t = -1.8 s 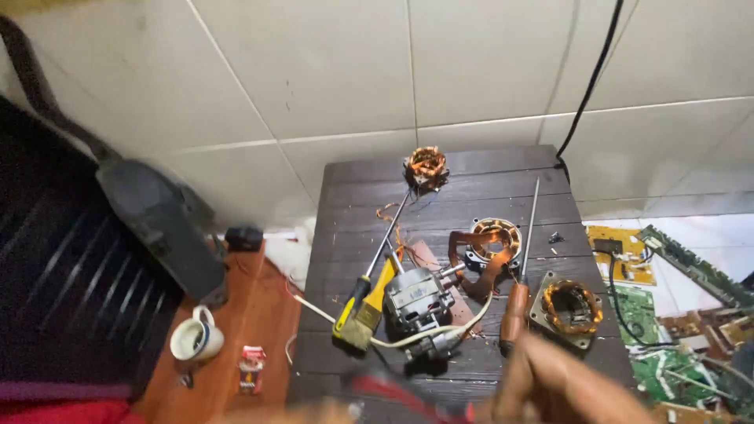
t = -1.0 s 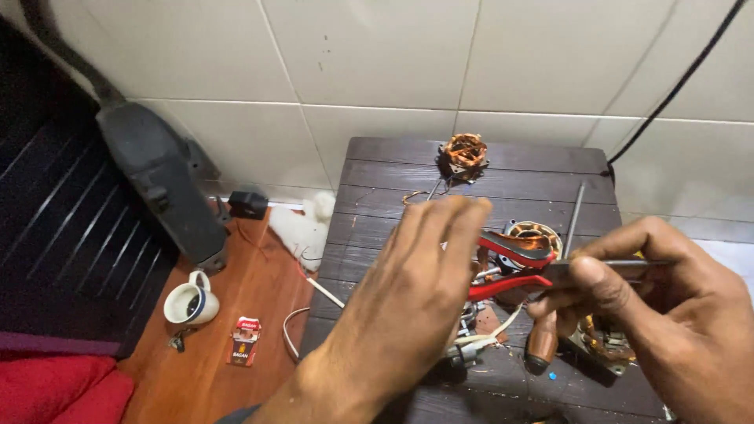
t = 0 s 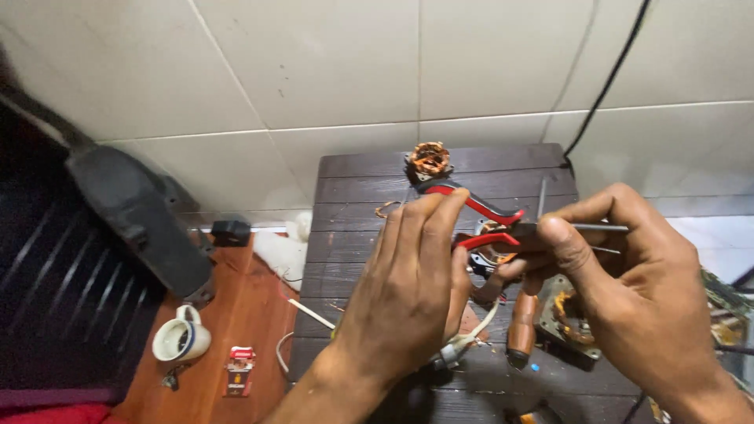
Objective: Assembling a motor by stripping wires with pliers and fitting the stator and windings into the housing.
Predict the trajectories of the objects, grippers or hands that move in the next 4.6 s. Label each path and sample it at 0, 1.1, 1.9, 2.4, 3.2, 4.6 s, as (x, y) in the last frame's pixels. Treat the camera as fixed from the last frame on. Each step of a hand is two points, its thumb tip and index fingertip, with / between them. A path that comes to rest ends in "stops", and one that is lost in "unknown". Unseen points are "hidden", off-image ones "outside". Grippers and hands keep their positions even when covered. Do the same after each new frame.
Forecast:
red and black needle-nose pliers: (518, 233) (428, 229) (449, 256) (436, 247) (471, 272) (434, 245)
loose copper wire coil: (492, 257) (484, 264) (494, 278) (501, 288) (478, 245) (489, 249)
left hand: (461, 244)/(458, 194) (416, 255)/(434, 247) (472, 257)/(488, 270) (470, 262)/(486, 272) (489, 284)/(498, 275) (460, 256)/(455, 268)
right hand: (546, 223)/(553, 240) (508, 250)/(523, 270) (499, 301)/(478, 279) unknown

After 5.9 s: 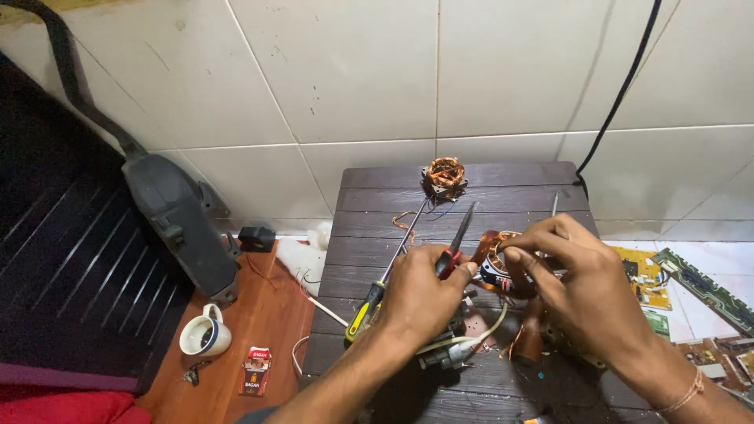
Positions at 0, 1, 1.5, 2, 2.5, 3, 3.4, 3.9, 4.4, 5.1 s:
red and black needle-nose pliers: (451, 254) (489, 291) (492, 283) (485, 272) (486, 275) (481, 276) (481, 273) (486, 278) (486, 283) (481, 277)
loose copper wire coil: (497, 257) (500, 270) (505, 258) (492, 264) (497, 264) (504, 261) (512, 259) (516, 258) (525, 261) (522, 265)
left hand: (472, 264)/(469, 272) (503, 307)/(495, 330) (503, 294)/(499, 304) (499, 281)/(485, 293) (498, 286)/(482, 300) (487, 293)/(470, 299) (480, 292)/(468, 289) (496, 293)/(486, 296) (503, 296)/(474, 324) (498, 290)/(475, 322)
right hand: (511, 256)/(507, 252) (521, 245)/(523, 261) (522, 241)/(522, 261) (508, 269)/(504, 275) (515, 263)/(509, 274) (515, 260)/(513, 274) (528, 257)/(521, 261) (542, 254)/(536, 258) (548, 266)/(545, 254) (539, 251)/(529, 263)

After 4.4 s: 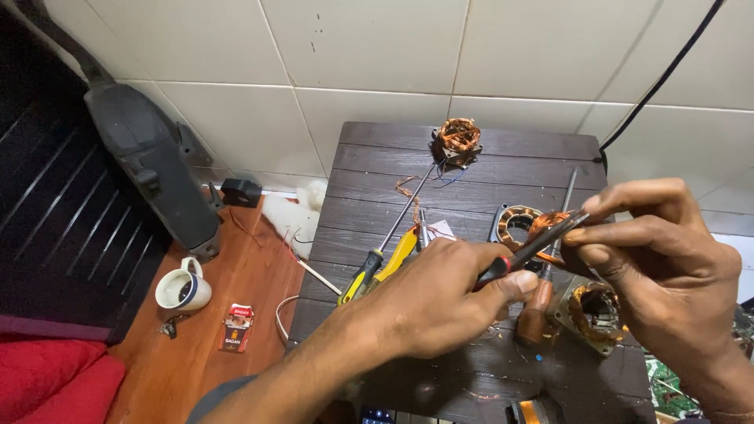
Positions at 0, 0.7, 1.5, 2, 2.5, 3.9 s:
red and black needle-nose pliers: (511, 261) (506, 255) (492, 243) (489, 248) (499, 248) (508, 267)
loose copper wire coil: (554, 240) (552, 245) (543, 249) (538, 251) (547, 245) (540, 244)
left hand: (531, 278)/(492, 306) (525, 271)/(493, 304) (517, 253)/(510, 288) (513, 256)/(495, 293) (518, 256)/(485, 287) (542, 293)/(529, 313)
right hand: (581, 248)/(579, 234) (576, 231)/(560, 243) (566, 219)/(552, 230) (553, 228)/(540, 235) (577, 217)/(562, 229) (560, 224)/(550, 232)

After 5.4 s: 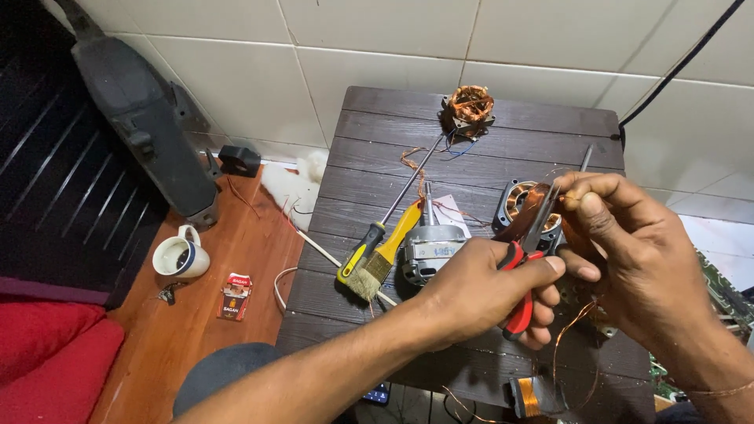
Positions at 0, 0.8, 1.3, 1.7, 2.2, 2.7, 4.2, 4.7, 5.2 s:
red and black needle-nose pliers: (527, 250) (525, 251) (528, 255) (526, 244) (526, 250) (526, 248) (525, 250) (522, 254) (443, 188)
loose copper wire coil: (547, 221) (544, 220) (544, 222) (547, 215) (547, 217) (543, 219) (538, 220) (551, 224) (566, 222)
left hand: (562, 262)/(549, 300) (564, 262)/(547, 300) (559, 280)/(539, 297) (562, 276)/(539, 285) (563, 281)/(558, 303) (562, 271)/(555, 300) (554, 269)/(539, 290) (545, 278)/(532, 308) (459, 188)/(437, 201)
right hand: (584, 199)/(570, 204) (583, 196)/(570, 203) (581, 199)/(569, 205) (585, 193)/(574, 200) (590, 188)/(578, 195) (589, 189)/(578, 196) (577, 194)/(564, 201) (596, 189)/(586, 198) (620, 180)/(611, 187)

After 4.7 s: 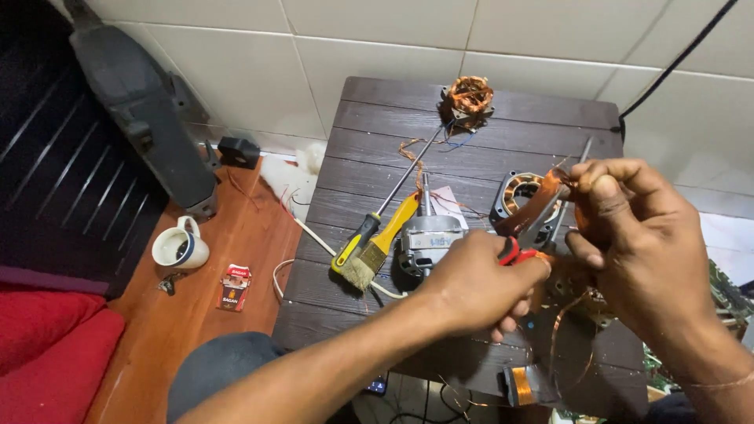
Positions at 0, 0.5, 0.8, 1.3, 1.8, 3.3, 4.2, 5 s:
red and black needle-nose pliers: (521, 244) (442, 179) (450, 184) (442, 181) (427, 191) stops
loose copper wire coil: (551, 214) (567, 213) (553, 226) (550, 229) (556, 220) (545, 232) (542, 241) (535, 244)
left hand: (545, 268)/(530, 298) (459, 178)/(437, 192) (462, 185)/(446, 182) (468, 195)/(441, 178) (535, 210)/(533, 165) (517, 195)/(523, 194) (520, 212)/(531, 207) (502, 205)/(521, 197)
right hand: (597, 180)/(587, 189) (622, 170)/(612, 178) (601, 185)/(594, 192) (593, 195)/(588, 199) (598, 183)/(587, 189) (585, 206)/(577, 195) (579, 200)/(573, 199) (547, 210)/(550, 201)

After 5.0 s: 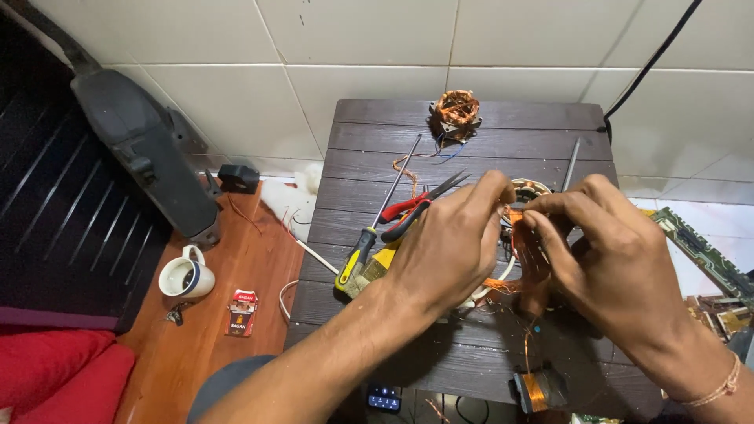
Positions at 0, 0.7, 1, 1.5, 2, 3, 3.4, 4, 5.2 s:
loose copper wire coil: (524, 250) (531, 242) (522, 244) (527, 249) (529, 255) (532, 260) (531, 264) (528, 251) (526, 255)
left hand: (489, 214)/(505, 205) (508, 222)/(515, 210) (504, 215)/(505, 210) (512, 226)/(518, 216) (511, 226)/(517, 218) (513, 230)/(515, 225) (512, 235)/(516, 227) (510, 224)/(507, 216) (513, 224)/(508, 217)
right hand: (533, 216)/(535, 206) (544, 209)/(551, 206) (528, 222)/(530, 213) (536, 215)/(556, 223) (541, 222)/(549, 231) (539, 210)/(552, 207) (540, 206)/(553, 210) (553, 210)/(550, 205) (550, 217)/(546, 221)

